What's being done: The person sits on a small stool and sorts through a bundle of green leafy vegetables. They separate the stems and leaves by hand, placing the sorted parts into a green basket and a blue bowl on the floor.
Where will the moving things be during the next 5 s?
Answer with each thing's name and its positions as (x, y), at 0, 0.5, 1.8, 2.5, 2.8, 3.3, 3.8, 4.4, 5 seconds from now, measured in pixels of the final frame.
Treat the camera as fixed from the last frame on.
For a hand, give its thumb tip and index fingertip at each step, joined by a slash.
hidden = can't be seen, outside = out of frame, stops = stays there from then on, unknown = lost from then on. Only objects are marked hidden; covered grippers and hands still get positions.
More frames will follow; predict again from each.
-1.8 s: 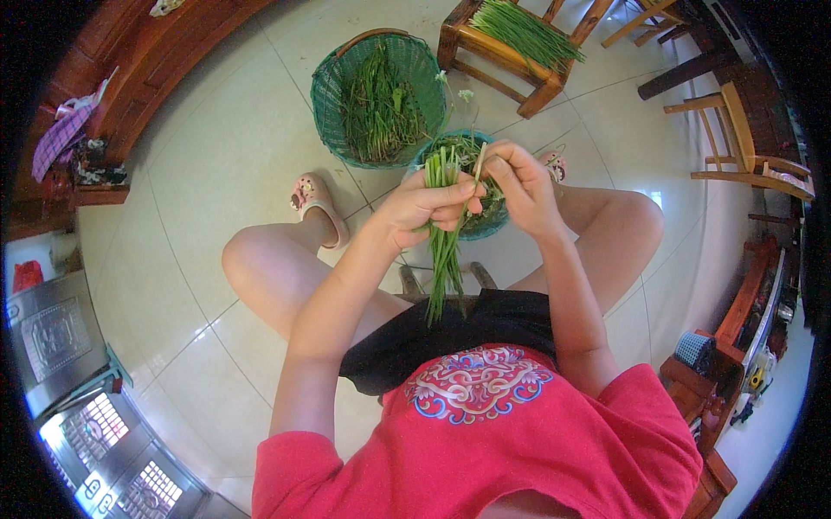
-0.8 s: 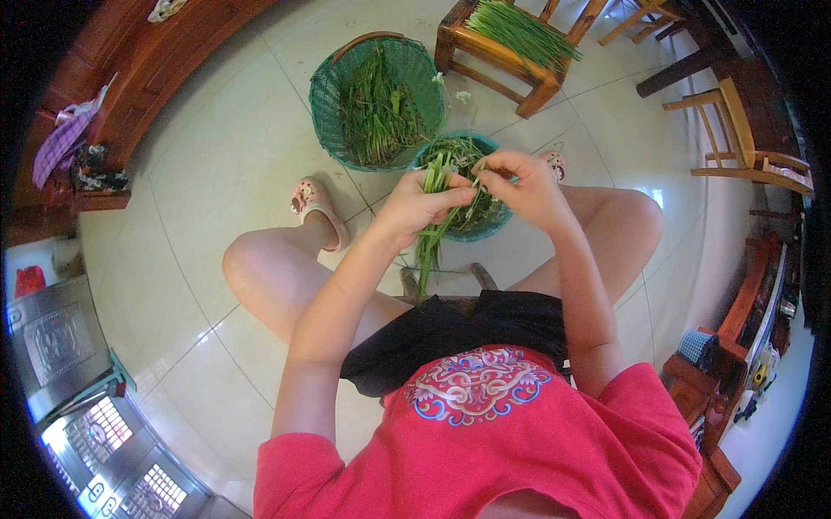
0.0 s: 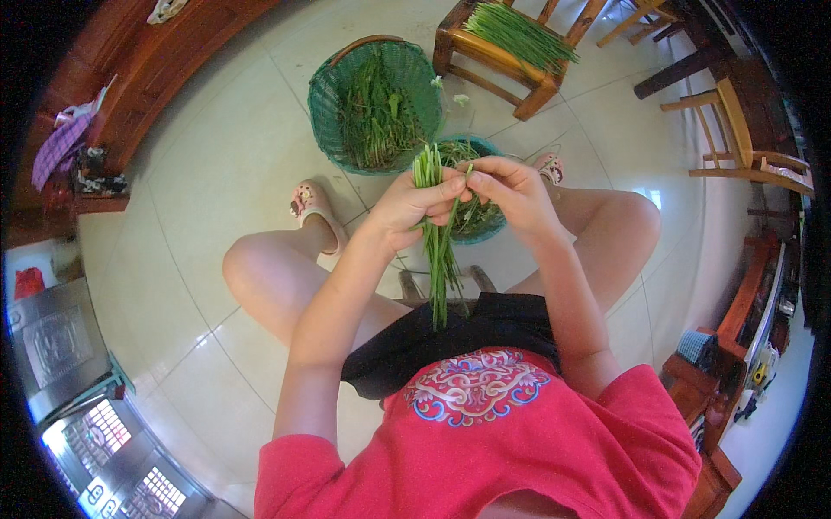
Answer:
bunch of green chives: (436, 231) (429, 231) (356, 188) (356, 190) (356, 189) (344, 186) (351, 176) (392, 170) (431, 104)
thin green chive stalk: (457, 202) (450, 203) (391, 169) (384, 169) (376, 170) (374, 157) (361, 160) hidden hidden
left hand: (460, 181)/(464, 181) (462, 184)/(460, 181) (339, 117)/(338, 121) (333, 116)/(334, 121) (335, 117)/(336, 122) (320, 116)/(321, 118) (333, 112)/(337, 110) (367, 119)/(387, 134) (440, 151)/(423, 115)
right hand: (477, 175)/(465, 170) (486, 154)/(477, 166) (446, 224)/(434, 231) (454, 229)/(441, 232) (444, 233)/(431, 234) (455, 211)/(438, 204) (465, 203)/(454, 191) (433, 169)/(424, 137) (453, 126)/(454, 122)

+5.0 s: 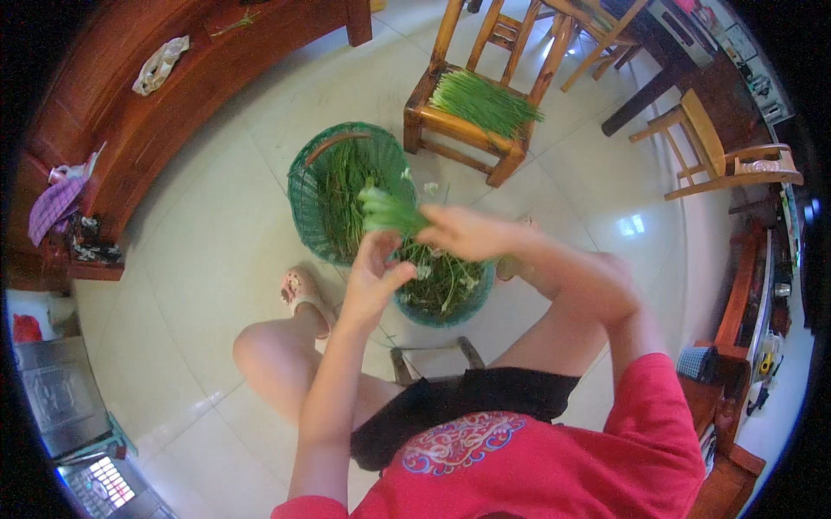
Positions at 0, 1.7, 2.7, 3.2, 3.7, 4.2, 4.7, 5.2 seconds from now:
broad-leaved chive stalk: hidden (367, 219) (405, 258) (425, 296) (419, 311) (417, 306) (411, 295) (411, 288)
left hand: (411, 266)/(394, 226) (390, 308)/(372, 280) (357, 270)/(365, 246) (420, 306)/(421, 297) (419, 298)/(423, 290) (413, 286)/(412, 281) (396, 276)/(406, 269) (404, 291)/(408, 277)
right hand: (422, 239)/(423, 231) (367, 240)/(381, 239) (435, 289)/(428, 292) (457, 280)/(446, 290) (435, 281)/(428, 276) (424, 290)/(414, 291) (428, 313)/(418, 308) (427, 314)/(416, 306)

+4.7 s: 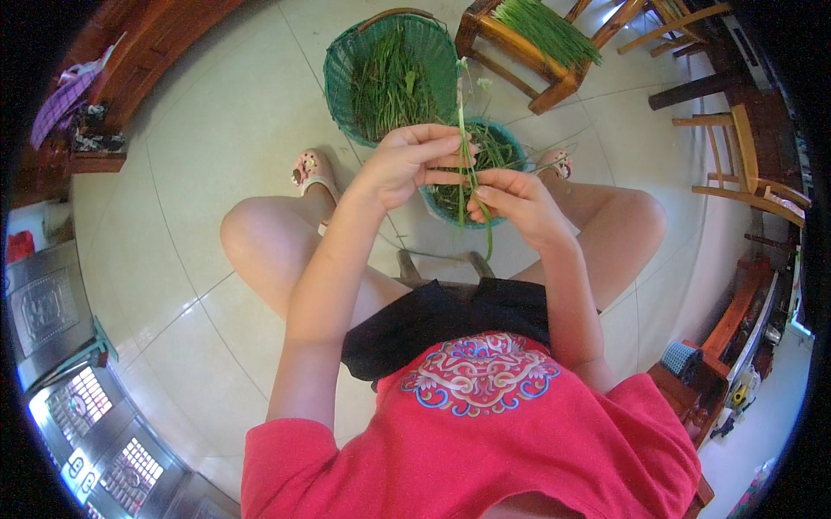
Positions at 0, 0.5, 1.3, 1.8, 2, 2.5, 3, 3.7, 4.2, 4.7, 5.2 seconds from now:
broad-leaved chive stalk: (465, 166) (467, 158) (480, 176) (480, 196) (478, 198) (463, 208) (454, 212) (472, 190) (472, 208) (459, 210) (457, 204)
left hand: (455, 139)/(465, 137) (463, 156)/(468, 144) (478, 172)/(475, 164) (485, 182)/(485, 175) (482, 179)/(484, 175) (475, 178)/(477, 178) (474, 185)/(469, 188) (484, 178)/(483, 176) (483, 175)/(488, 177) (477, 169)/(480, 175) (478, 173)/(485, 181)
right hand: (480, 190)/(467, 185) (479, 191)/(465, 183) (486, 157)/(486, 152) (496, 165)/(497, 161) (496, 162)/(499, 158) (502, 157)/(506, 152) (515, 150)/(519, 148) (490, 162)/(488, 169) (500, 160)/(498, 165) stops

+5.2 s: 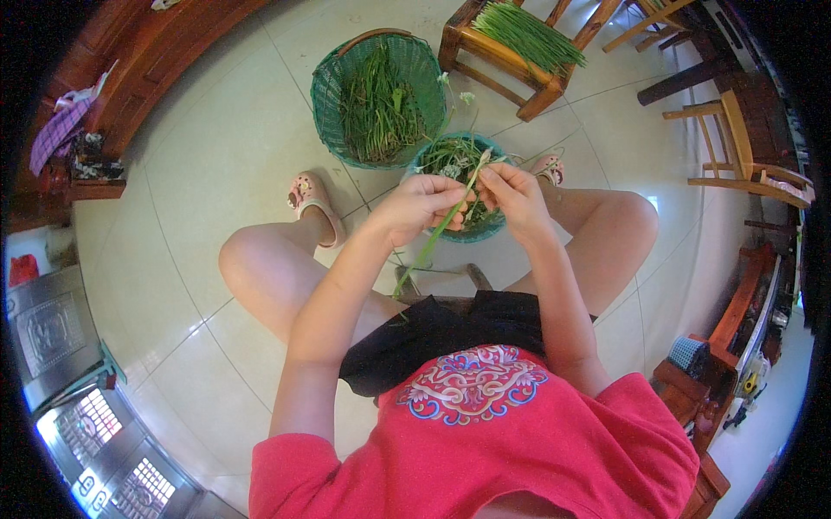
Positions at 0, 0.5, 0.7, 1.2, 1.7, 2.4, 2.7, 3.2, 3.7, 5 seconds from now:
broad-leaved chive stalk: (444, 223) (443, 219) (443, 218) (433, 215) (430, 198) (419, 193) (415, 184) (414, 179) (388, 157) (312, 140)
left hand: (463, 191)/(471, 199) (460, 189)/(467, 196) (460, 190)/(467, 196) (452, 203)/(451, 205) (431, 155)/(441, 154) (398, 135)/(407, 133) (392, 130)/(403, 128) (372, 121)/(380, 121) (312, 113)/(319, 111) (264, 121)/(264, 114)
right hand: (483, 172)/(477, 179) (493, 168)/(486, 174) (485, 175)/(477, 180) (506, 174)/(508, 166) (475, 189)/(474, 182) (437, 225)/(427, 225) (434, 235)/(423, 235) (436, 228)/(425, 225) (484, 223)/(471, 222) (455, 211)/(446, 208)

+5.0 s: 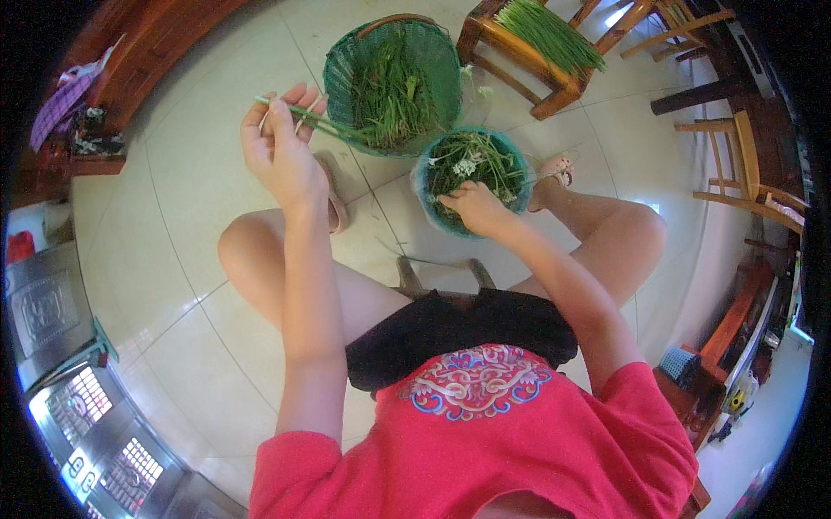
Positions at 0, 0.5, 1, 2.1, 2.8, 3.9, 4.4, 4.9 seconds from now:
broad-leaved chive stalk: (325, 126) (299, 165) (313, 144) (404, 165) (426, 190) (420, 194) (416, 188) (414, 188)
thin green chive stalk: hidden hidden (428, 112) (443, 150) (481, 183) (473, 180) (469, 176) (469, 168)
left hand: (275, 103)/(274, 95) (274, 135)/(277, 123) (313, 148)/(311, 139) (432, 161)/(454, 145) (475, 194)/(468, 195) (469, 193)/(467, 188) (458, 184)/(456, 178) (465, 174)/(463, 183)
right hand: (463, 206)/(454, 203) (472, 209)/(469, 212) (428, 126)/(431, 129) (465, 186)/(461, 190) (509, 194)/(500, 189) (498, 171)/(493, 166) (545, 165)/(533, 164) (507, 175)/(495, 167)

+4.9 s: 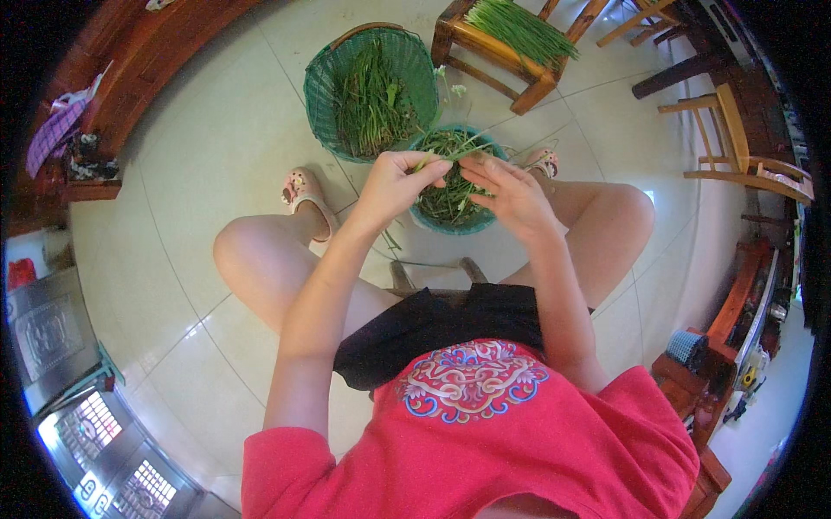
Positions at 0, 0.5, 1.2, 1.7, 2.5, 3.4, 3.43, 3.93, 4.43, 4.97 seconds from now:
broad-leaved chive stalk: (396, 184) (394, 187) (409, 191) (414, 196) (413, 215) (418, 216) (416, 217) (403, 203) (380, 193) (388, 202)
thin green chive stalk: (449, 161) (455, 171) (451, 177) (459, 182) (460, 194) (454, 188) (452, 189) (444, 187) (420, 177) (426, 190)
left hand: (444, 166)/(444, 176) (452, 177)/(449, 162) (457, 172)/(453, 159) (460, 181)/(457, 174) (464, 181)/(466, 179) (454, 169)/(460, 164) (452, 167)/(458, 162) (424, 141)/(425, 143) (384, 118)/(381, 121) (421, 138)/(430, 156)
right hand: (487, 165)/(475, 158) (483, 155)/(473, 152) (488, 158)/(475, 156) (472, 163)/(468, 163) (478, 169)/(473, 170) (501, 168)/(495, 157) (501, 169)/(495, 158) (477, 190)/(466, 176) (453, 222)/(437, 221) (491, 167)/(466, 172)

